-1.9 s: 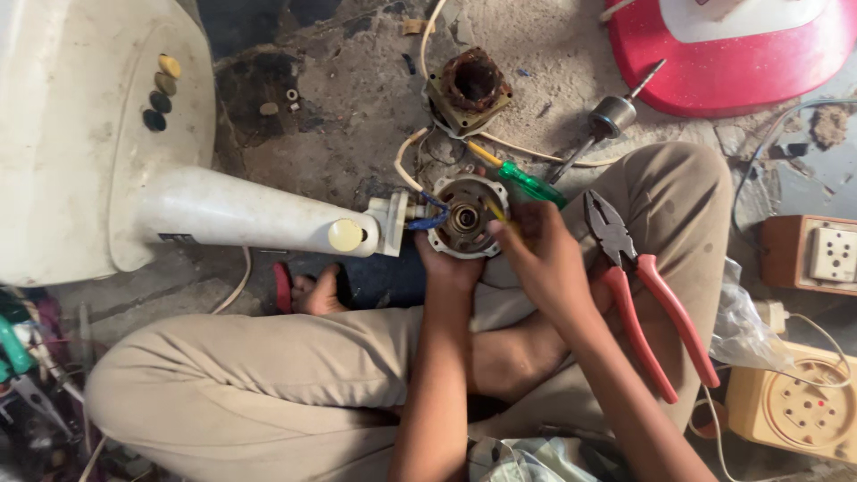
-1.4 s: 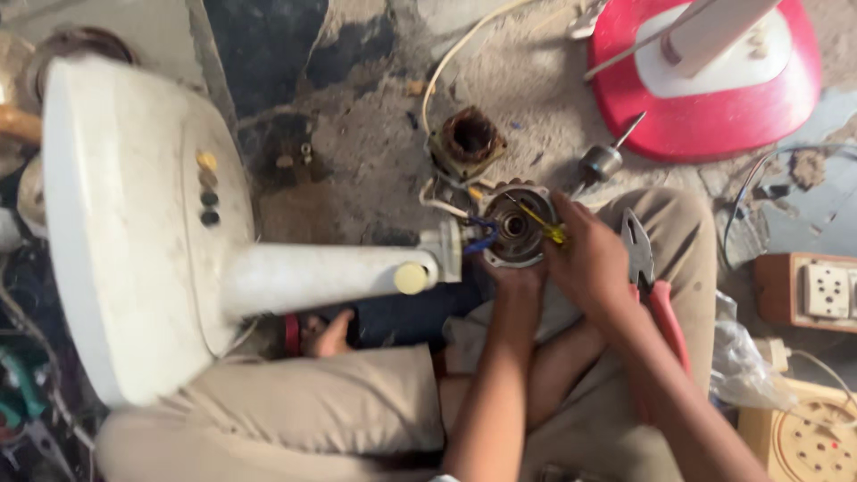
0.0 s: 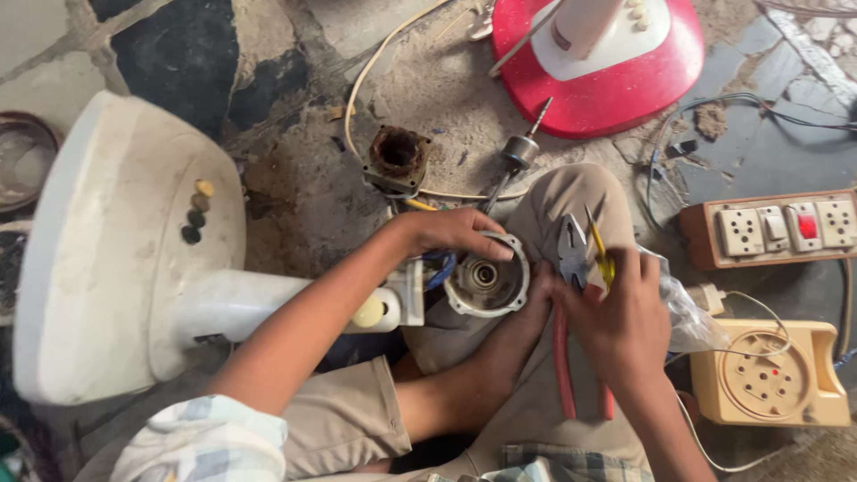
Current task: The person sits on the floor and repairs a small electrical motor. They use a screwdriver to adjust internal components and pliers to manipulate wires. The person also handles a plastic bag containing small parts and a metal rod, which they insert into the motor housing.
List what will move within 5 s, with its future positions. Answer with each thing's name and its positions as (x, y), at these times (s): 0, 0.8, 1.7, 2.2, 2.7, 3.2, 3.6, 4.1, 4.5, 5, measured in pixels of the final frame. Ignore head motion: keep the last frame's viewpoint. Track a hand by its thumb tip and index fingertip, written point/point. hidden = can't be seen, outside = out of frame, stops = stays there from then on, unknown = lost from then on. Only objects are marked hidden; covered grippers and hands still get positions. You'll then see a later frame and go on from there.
round metal motor end cover: (486, 274) (493, 202) (481, 233) (461, 223) (475, 238) (480, 239) (478, 241) (471, 240) stops
yellow-handled screwdriver: (600, 250) (673, 288) (576, 277) (494, 226) (505, 238) (496, 240) (488, 244) (480, 248) (474, 251) (468, 248)
red-handled pliers: (580, 295) (665, 318) (596, 255) stops
white table fan base with neck: (174, 301) (220, 319) (200, 312) (174, 298) stops
left hand: (506, 255)/(511, 248) (505, 167)/(502, 168) (464, 276)/(459, 254) (436, 260)/(441, 236) (456, 233)/(465, 222) (458, 236)/(471, 227) (459, 237)/(463, 226) (453, 239)/(460, 229) stops
right hand: (556, 285)/(604, 249) (650, 299)/(678, 276) (582, 297)/(584, 258) (492, 245)/(488, 214) (498, 254)/(494, 227) (496, 251)/(485, 227) (489, 247)/(483, 235) (472, 250)/(469, 240) (461, 248)/(469, 237) (466, 256)/(465, 235)

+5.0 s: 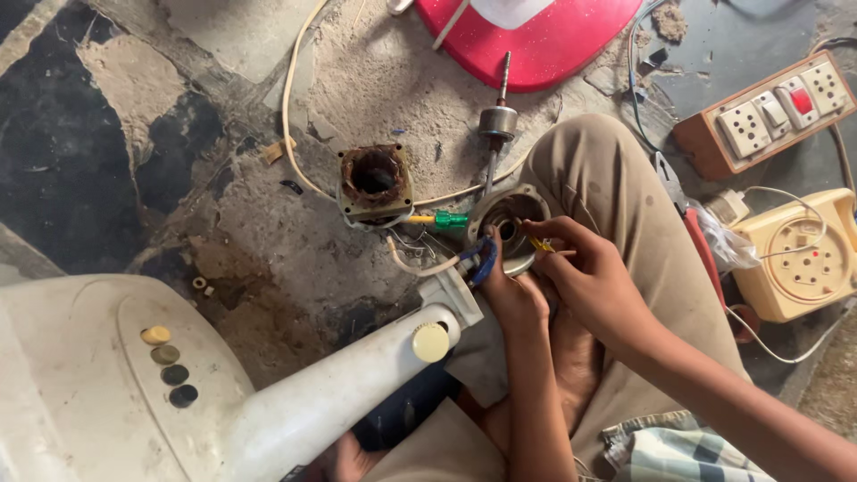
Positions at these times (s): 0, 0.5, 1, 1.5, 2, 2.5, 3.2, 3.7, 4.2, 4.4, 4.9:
round metal motor end cover: (509, 229) (513, 229) (518, 225) (512, 229) (508, 228) (505, 221) (486, 231) (398, 350) (401, 367) (396, 350) (383, 351)
yellow-handled screwdriver: (540, 244) (551, 238) (552, 244) hidden hidden hidden (590, 223) (396, 372) (434, 326) (413, 301) (411, 278)
white table fan base with neck: (221, 442) (221, 442) (221, 442) (221, 442) (221, 442) (221, 442) (196, 469) (25, 417) outside stops
left hand: (488, 233)/(500, 218) (493, 231)/(500, 216) (498, 228)/(505, 216) (495, 230)/(503, 217) (488, 235)/(500, 222) (490, 228)/(521, 220) (467, 239)/(454, 226) (380, 333)/(381, 323) (373, 374)/(369, 371) (382, 352)/(373, 362) (371, 355)/(367, 383)
right hand: (543, 254)/(528, 230) (551, 250)/(533, 233) (555, 260)/(538, 233) (545, 237)/(534, 229) (526, 249)/(517, 237) (534, 243)/(525, 228) (589, 256)/(573, 245) (421, 418)/(395, 333) (403, 329)/(407, 333) (399, 313)/(412, 306) (412, 309)/(413, 271)

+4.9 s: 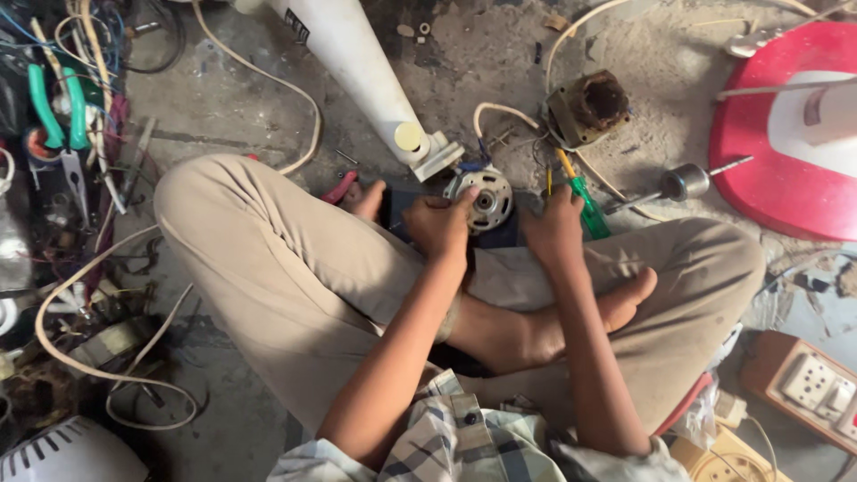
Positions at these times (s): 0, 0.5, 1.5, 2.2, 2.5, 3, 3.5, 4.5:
yellow-handled screwdriver: (549, 185) (576, 242) (528, 162) (529, 168) (526, 175) (527, 182) (529, 174) (520, 153)
red-handled pliers: (700, 384) (700, 384) (716, 393) (732, 389) (790, 435) (624, 254) (647, 274) (631, 302)
left hand: (473, 192)/(446, 205) (562, 259)/(563, 236) (527, 182)/(534, 160) (522, 186)/(522, 173) (524, 188)/(522, 175) (517, 202)/(513, 178) (519, 198)/(516, 173) (522, 179)/(510, 157)
right hand: (523, 202)/(555, 183) (750, 320)/(766, 316) (696, 383)/(727, 393) (715, 365)/(711, 389) (755, 394)/(754, 405) (567, 248)/(609, 246) (579, 270)/(612, 261) (582, 311)/(610, 303)

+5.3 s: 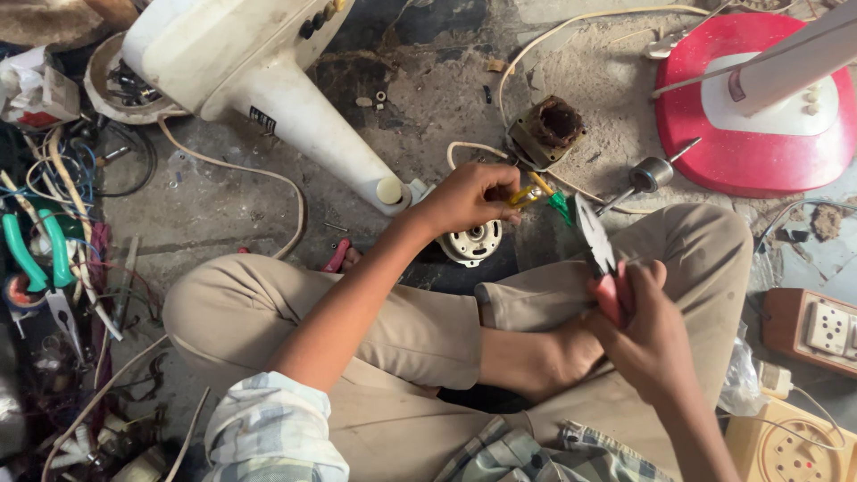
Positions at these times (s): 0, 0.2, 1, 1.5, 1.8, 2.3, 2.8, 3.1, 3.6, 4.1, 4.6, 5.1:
yellow-handled screwdriver: (520, 198) (523, 207) (521, 206) (490, 160) (498, 177) (521, 211) (518, 224) (519, 228) (515, 228) (509, 234) (510, 256) (501, 259)
red-handled pliers: (611, 278) (619, 258) (637, 243) (669, 317) (649, 305) (648, 295) (639, 295) (637, 295) (636, 296) (632, 298) (592, 293) (581, 298)
left hand: (521, 221)/(507, 203) (521, 228)/(510, 205) (516, 230)/(503, 207) (498, 178)/(488, 164) (512, 199)/(496, 179) (517, 235)/(518, 211) (517, 244)/(517, 227) (517, 249)/(515, 231) (514, 249)/(515, 232) (511, 256)/(504, 240) (508, 267)/(501, 247) (504, 264)/(500, 248)
right hand: (594, 312)/(617, 282) (597, 258)/(630, 246) (604, 256)/(628, 233) (623, 340)/(650, 320) (624, 331)/(644, 319) (620, 323)/(651, 320) (614, 322)/(649, 322) (611, 322)/(646, 322) (610, 324)/(647, 324) (603, 324)/(640, 320) (565, 306)/(596, 288) (567, 312)/(591, 290)

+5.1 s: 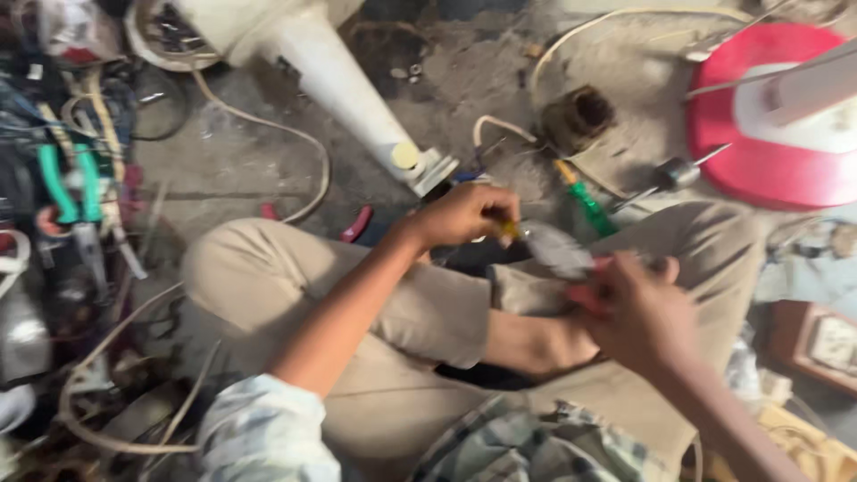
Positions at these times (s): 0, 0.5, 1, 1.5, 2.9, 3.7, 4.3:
round metal motor end cover: (473, 225) (473, 225) (473, 225) (473, 225) (510, 191) (526, 192) (534, 170)
yellow-handled screwdriver: (509, 229) (504, 181) (502, 159) (624, 319) (592, 258) (578, 216) (579, 212)
red-handled pliers: (587, 274) (617, 288) (702, 306) stops
left hand: (512, 234)/(509, 217) (504, 203)/(506, 189) (508, 180)/(493, 177) (606, 326)/(611, 299) (529, 164)/(467, 183) (494, 173)/(512, 172) (463, 174)/(520, 141)
right hand: (570, 286)/(598, 265) (587, 311)/(625, 296) (669, 322)/(694, 311) (622, 322)/(619, 300) (596, 275)/(591, 270) (588, 250)/(580, 211) (584, 230)/(573, 203)

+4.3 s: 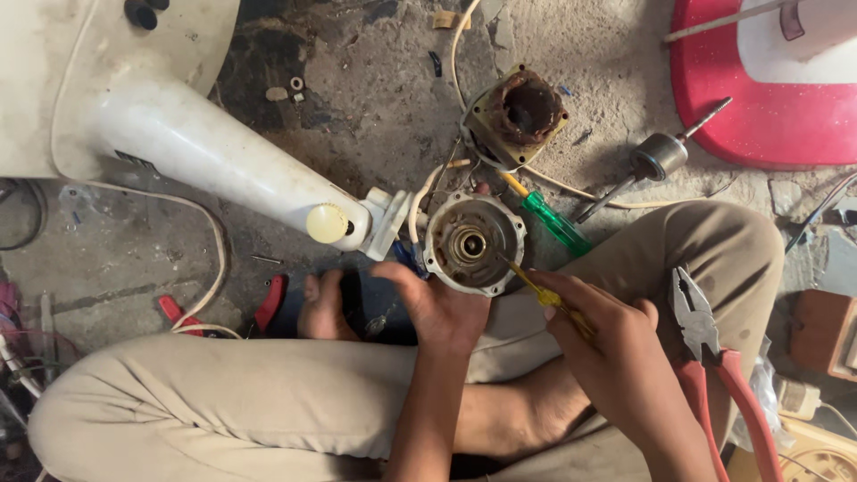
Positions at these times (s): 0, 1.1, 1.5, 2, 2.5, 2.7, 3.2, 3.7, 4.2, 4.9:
round metal motor end cover: (473, 245) (466, 249) (473, 247) hidden hidden hidden hidden hidden (460, 250) (434, 296)
yellow-handled screwdriver: (544, 293) (509, 280) hidden hidden hidden (480, 284) (496, 296) (492, 300) (533, 272) (496, 333)
white table fan base with neck: (100, 100) (100, 100) (122, 94) (98, 112) (48, 148) (11, 176) (11, 176) (11, 176) outside outside
left hand: (376, 263)/(454, 196) (408, 232)/(453, 208) (415, 235)/(452, 207) unknown
right hand: (552, 321)/(536, 277) (521, 292)/(498, 263) (497, 268)/(492, 257) (475, 279)/(484, 273) (488, 282)/(498, 275) (471, 303)/(489, 264) (489, 324)/(507, 276) (489, 335)/(501, 287) (536, 292)/(535, 266) (469, 275)/(471, 290)

